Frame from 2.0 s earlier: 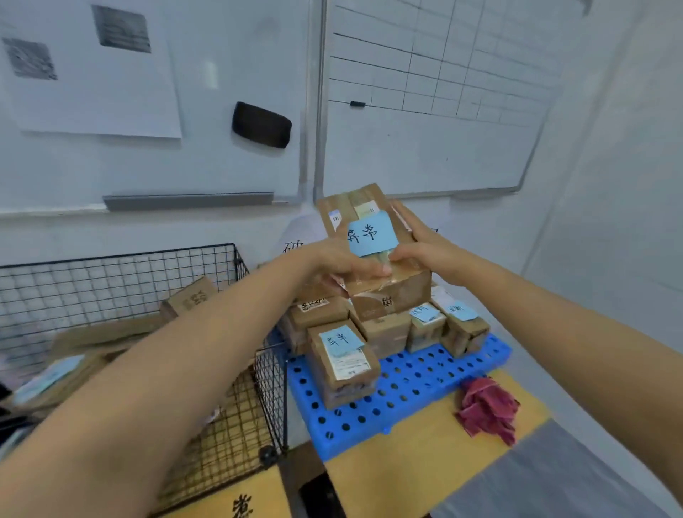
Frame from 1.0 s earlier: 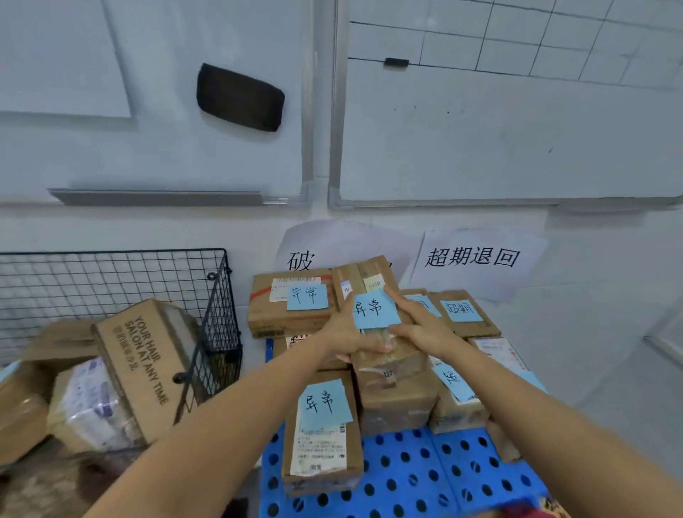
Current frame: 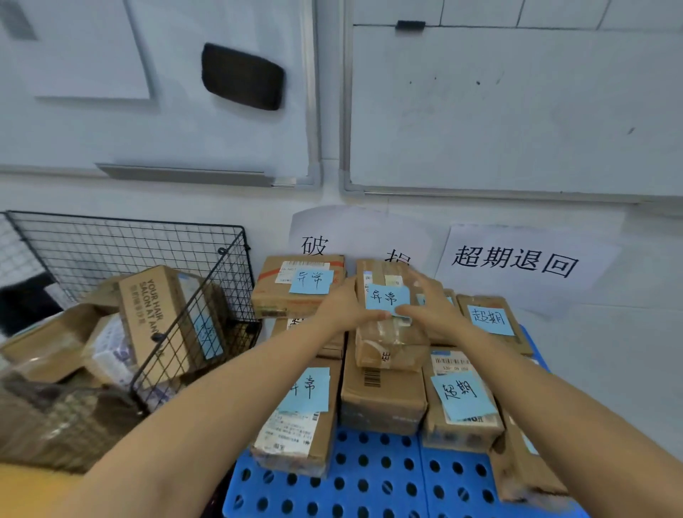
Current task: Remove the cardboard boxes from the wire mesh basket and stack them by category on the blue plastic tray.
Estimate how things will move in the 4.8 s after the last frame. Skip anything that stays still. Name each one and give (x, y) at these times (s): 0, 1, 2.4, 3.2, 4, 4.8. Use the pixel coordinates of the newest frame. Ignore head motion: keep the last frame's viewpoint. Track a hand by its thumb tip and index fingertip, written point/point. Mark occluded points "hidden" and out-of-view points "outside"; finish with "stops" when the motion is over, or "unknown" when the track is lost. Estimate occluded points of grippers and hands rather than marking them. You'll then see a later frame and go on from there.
black box with blue note: (27, 302) (27, 302) (54, 319) (50, 313) outside outside
left hand: (385, 313)/(368, 288) outside outside outside/(7, 274) outside outside
right hand: (394, 308)/(403, 267) (44, 288)/(48, 227) (13, 288)/(29, 257) (16, 285)/(22, 261) outside outside

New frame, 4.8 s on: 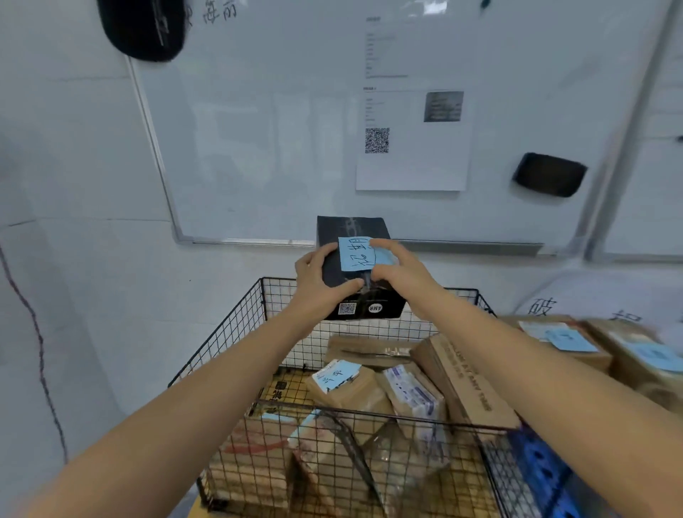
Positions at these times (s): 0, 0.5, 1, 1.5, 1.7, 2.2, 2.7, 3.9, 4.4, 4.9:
black box with blue note: (360, 267) outside outside outside outside outside outside outside stops
left hand: (362, 282)/(341, 243) (681, 329)/(633, 271) outside outside/(679, 271) outside outside outside/(671, 333) outside/(672, 316) (641, 323)/(572, 312) (465, 367)/(398, 346)
right hand: (369, 274)/(366, 242) (660, 317)/(646, 268) outside outside outside outside outside outside outside/(674, 288) (518, 342)/(502, 287)

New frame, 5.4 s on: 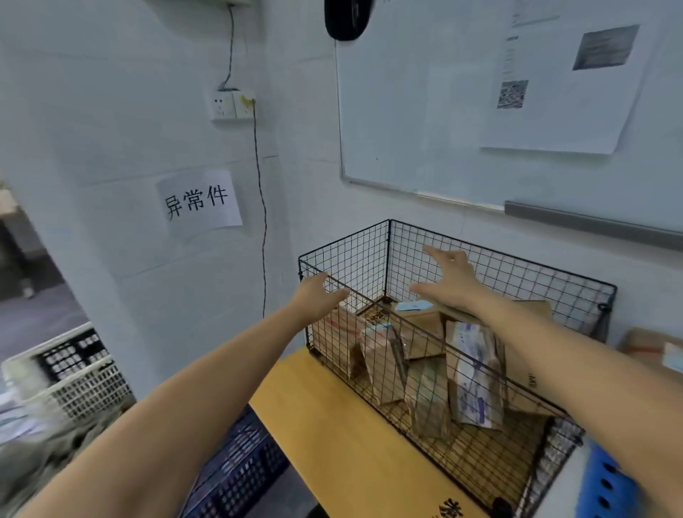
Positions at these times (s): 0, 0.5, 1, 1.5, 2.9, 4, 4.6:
small brown box with white label and blue note: (419, 328) (419, 328) (419, 328) (418, 324) (556, 226) outside outside
left hand: (348, 286)/(323, 269) (363, 254)/(346, 235) (408, 299)/(396, 274) (408, 319)/(407, 313) (534, 240)/(555, 174) outside outside
right hand: (406, 285)/(423, 245) (403, 273)/(414, 247) (420, 304)/(422, 292) (414, 308)/(417, 291) (551, 225)/(585, 185) outside outside

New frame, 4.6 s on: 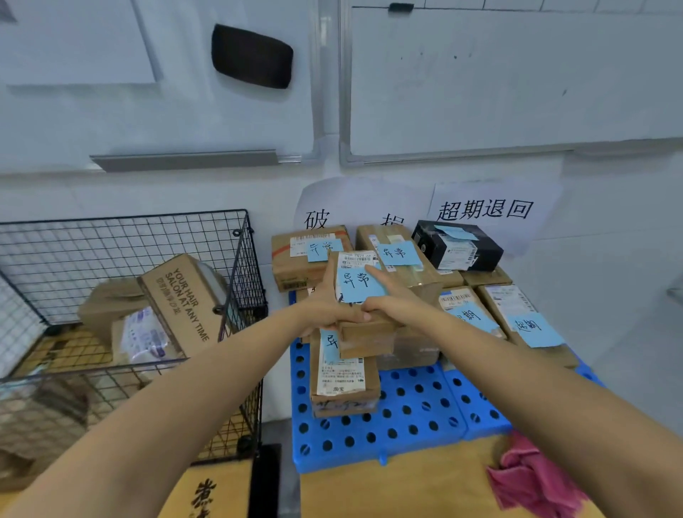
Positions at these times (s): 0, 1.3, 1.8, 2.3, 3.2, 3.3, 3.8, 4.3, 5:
long JD cardboard box with red print: (110, 307) (110, 307) (110, 307) (110, 307) (110, 307) (110, 307) (110, 307) (110, 307) (143, 306)
left hand: (368, 321)/(355, 267) (372, 341)/(338, 273) (346, 299)/(308, 235) (195, 287)/(119, 216) outside outside outside (65, 317)/(65, 274) (112, 323)/(107, 280)
right hand: (359, 305)/(364, 266) (365, 318)/(374, 276) (357, 269)/(363, 226) (226, 256)/(238, 193) outside outside (22, 310)/(51, 249) (76, 290)/(105, 249) (148, 298)/(180, 268)

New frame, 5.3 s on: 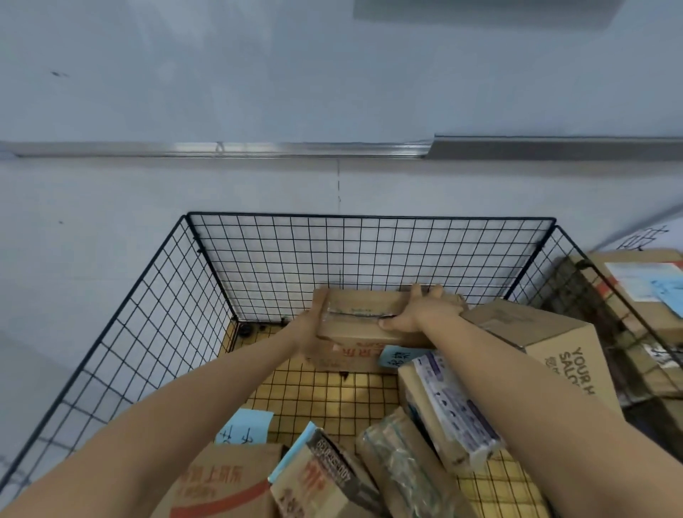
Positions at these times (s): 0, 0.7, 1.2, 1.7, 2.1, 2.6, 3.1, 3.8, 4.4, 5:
long JD cardboard box with red print: (379, 329) (357, 318) (303, 296) (270, 231) (517, 197) hidden hidden outside outside outside
left hand: (338, 338)/(325, 284) (314, 339)/(292, 274) (281, 305)/(166, 238) (299, 299)/(150, 178) (475, 282)/(327, 19) unknown
right hand: (378, 324)/(417, 282) (379, 343)/(368, 279) (309, 295)/(323, 214) (311, 212)/(339, 128) (587, 299)/outside unknown

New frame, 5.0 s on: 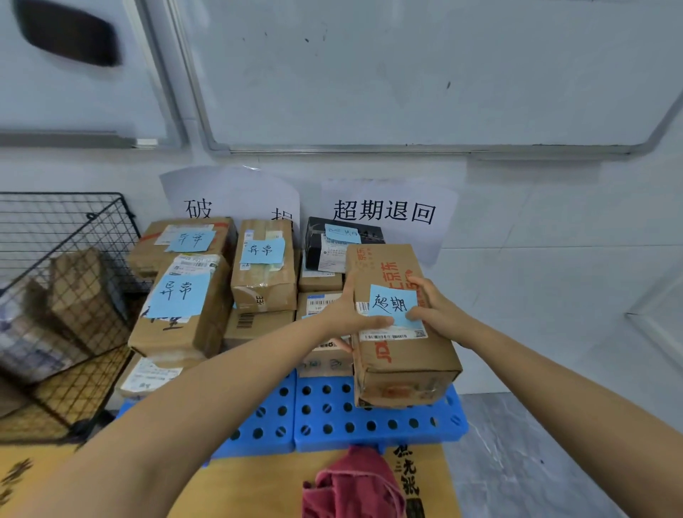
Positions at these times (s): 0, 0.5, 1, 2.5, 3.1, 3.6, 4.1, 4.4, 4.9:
long JD cardboard box with red print: (397, 320) (395, 339) (395, 339) hidden hidden hidden hidden hidden hidden
left hand: (389, 322)/(360, 272) (318, 289)/(282, 243) (74, 278)/(33, 224) outside outside outside outside outside outside
right hand: (404, 316)/(407, 278) (359, 284)/(371, 229) (134, 248)/(149, 172) outside outside outside outside outside outside

